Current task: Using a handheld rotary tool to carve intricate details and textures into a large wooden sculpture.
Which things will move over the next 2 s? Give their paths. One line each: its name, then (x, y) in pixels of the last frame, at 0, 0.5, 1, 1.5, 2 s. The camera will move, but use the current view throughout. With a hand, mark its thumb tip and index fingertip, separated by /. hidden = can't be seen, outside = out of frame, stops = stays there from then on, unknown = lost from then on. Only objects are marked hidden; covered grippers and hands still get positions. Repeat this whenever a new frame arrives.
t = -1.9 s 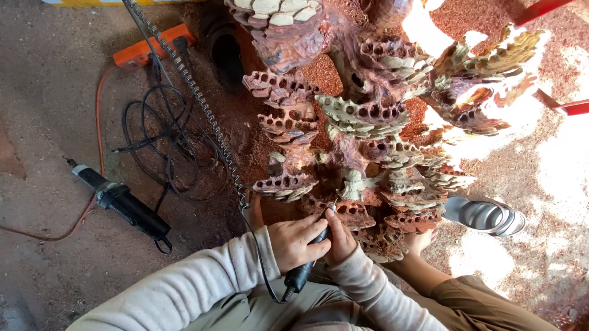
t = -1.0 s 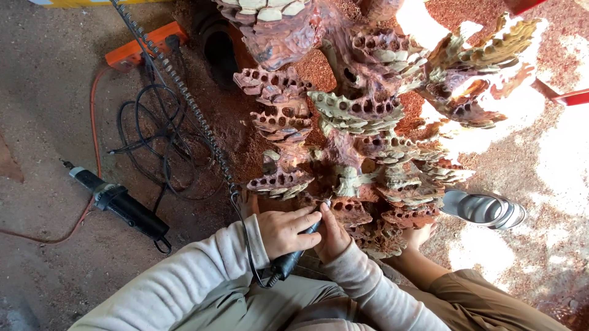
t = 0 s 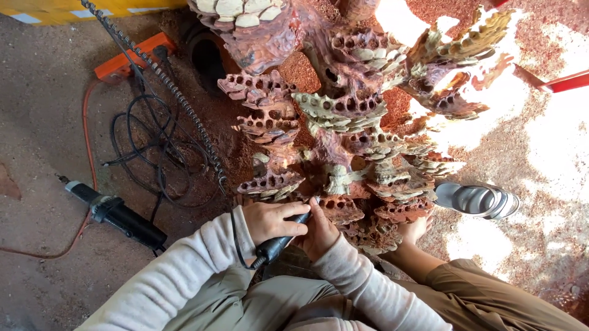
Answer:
slim black rotary carving handpiece: (283, 235) (282, 238) (283, 238) (285, 240) (268, 257)
left hand: (292, 231)/(304, 231) (290, 239)/(305, 235) (288, 240)/(302, 236) (290, 243)/(302, 237) (277, 259)/(285, 254)
right hand: (315, 198)/(295, 210) (312, 198)/(292, 210) (314, 200)/(291, 212) (320, 204)/(297, 212) (297, 219)/(284, 224)

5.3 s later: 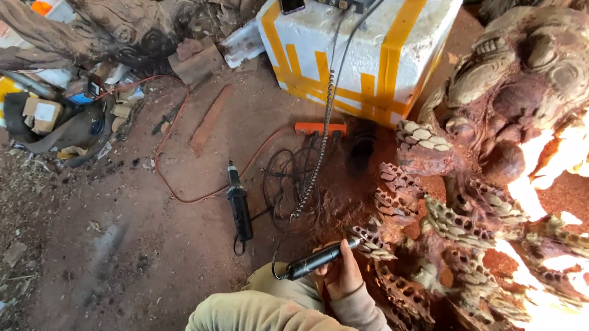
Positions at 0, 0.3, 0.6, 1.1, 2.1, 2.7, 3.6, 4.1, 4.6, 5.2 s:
slim black rotary carving handpiece: (319, 259) (321, 260) (341, 242) (381, 204) (382, 195) stops
right hand: (346, 242)/(325, 250) (349, 244)/(329, 250) (371, 225)/(360, 234) (388, 181)/(381, 193) (391, 178)/(377, 191) (390, 176)/(375, 188) (390, 178)/(376, 188) (396, 176)/(382, 186) (387, 178)/(377, 188) (395, 178)/(381, 187)

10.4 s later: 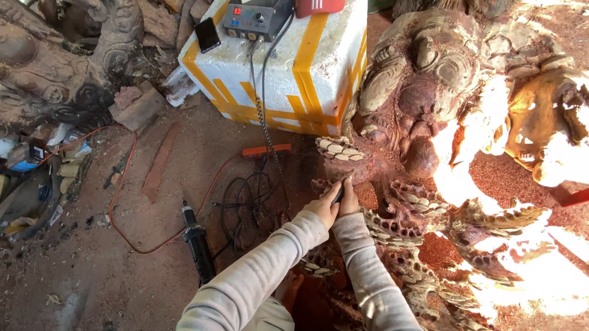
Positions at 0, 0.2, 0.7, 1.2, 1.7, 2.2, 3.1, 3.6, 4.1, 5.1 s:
slim black rotary carving handpiece: (338, 195) (340, 194) (339, 194) (340, 193) (341, 193) (327, 206) (319, 303) (344, 275) (342, 264) (343, 263)
left hand: (338, 204)/(340, 181) (339, 204)/(341, 182) (338, 205)/(339, 182) (342, 204)/(343, 180) (341, 205)/(341, 181) (328, 217)/(327, 195) (312, 320)/(323, 290) (341, 288)/(356, 267) (342, 272)/(357, 256) (343, 273)/(356, 253)
right hand: (340, 172)/(328, 187) (350, 174)/(336, 183) (348, 176)/(335, 187) (352, 178)/(338, 186) (353, 180)/(339, 186) (336, 189)/(328, 198) (337, 289)/(320, 294) (366, 262)/(351, 263) (365, 254)/(351, 257) (363, 252)/(349, 254)

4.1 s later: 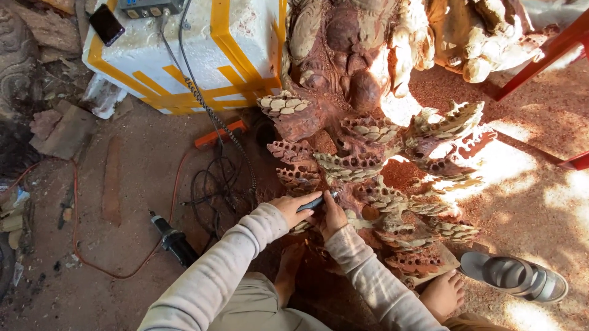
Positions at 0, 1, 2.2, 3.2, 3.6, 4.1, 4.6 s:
slim black rotary carving handpiece: (310, 204) (310, 203) (314, 204) (318, 204) stops
left hand: (308, 209)/(319, 191) (309, 209)/(317, 188) (313, 212)/(323, 191) (318, 212)/(326, 192) (325, 212)/(330, 190) stops

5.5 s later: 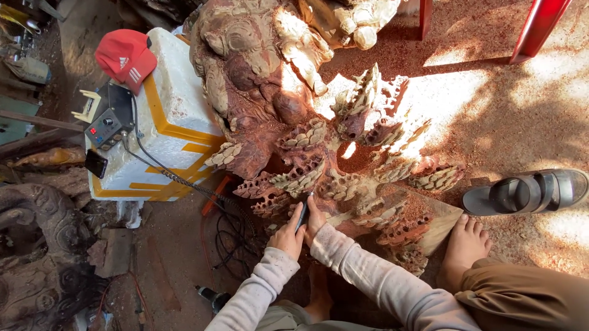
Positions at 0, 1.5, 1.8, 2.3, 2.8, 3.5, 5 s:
slim black rotary carving handpiece: (302, 216) (304, 213) (303, 213) (304, 213) (310, 214) (291, 208) (283, 233)
left hand: (304, 226)/(301, 204) (305, 223)/(301, 200) (304, 225)/(301, 201) (304, 225)/(301, 201) (305, 229)/(306, 207) (294, 224)/(289, 198) (280, 251)/(276, 223)
right hand: (314, 198)/(304, 209) (315, 194)/(301, 204) (314, 195)/(301, 206) (315, 195)/(303, 205) (324, 193)/(312, 195) (301, 188)/(293, 190) (296, 209)/(291, 215)

